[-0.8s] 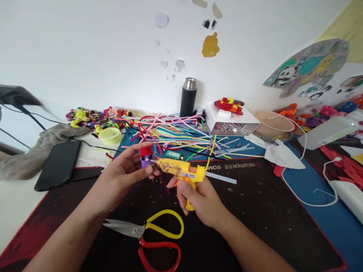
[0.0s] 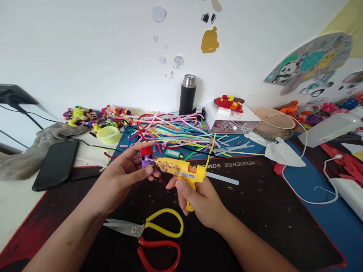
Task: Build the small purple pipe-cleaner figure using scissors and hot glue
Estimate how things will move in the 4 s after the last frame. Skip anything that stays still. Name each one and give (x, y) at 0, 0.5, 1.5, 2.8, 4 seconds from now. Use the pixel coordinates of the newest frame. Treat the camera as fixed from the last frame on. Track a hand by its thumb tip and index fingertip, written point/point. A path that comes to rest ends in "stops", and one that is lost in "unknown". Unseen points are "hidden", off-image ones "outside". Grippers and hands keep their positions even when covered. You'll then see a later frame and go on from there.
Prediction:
left hand: (157, 166)/(157, 145) (158, 167)/(156, 146) (159, 167)/(157, 146) (159, 166)/(156, 145) (150, 163)/(147, 143)

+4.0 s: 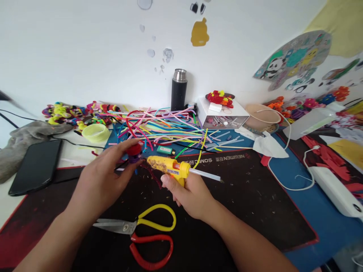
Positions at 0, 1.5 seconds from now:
purple pipe-cleaner figure with red hat: (134, 156) (113, 148)
yellow hot glue gun: (170, 168) (220, 185)
left hand: (140, 160)/(136, 140) (126, 149)/(123, 134)
right hand: (161, 176)/(161, 184) (186, 208)/(190, 211)

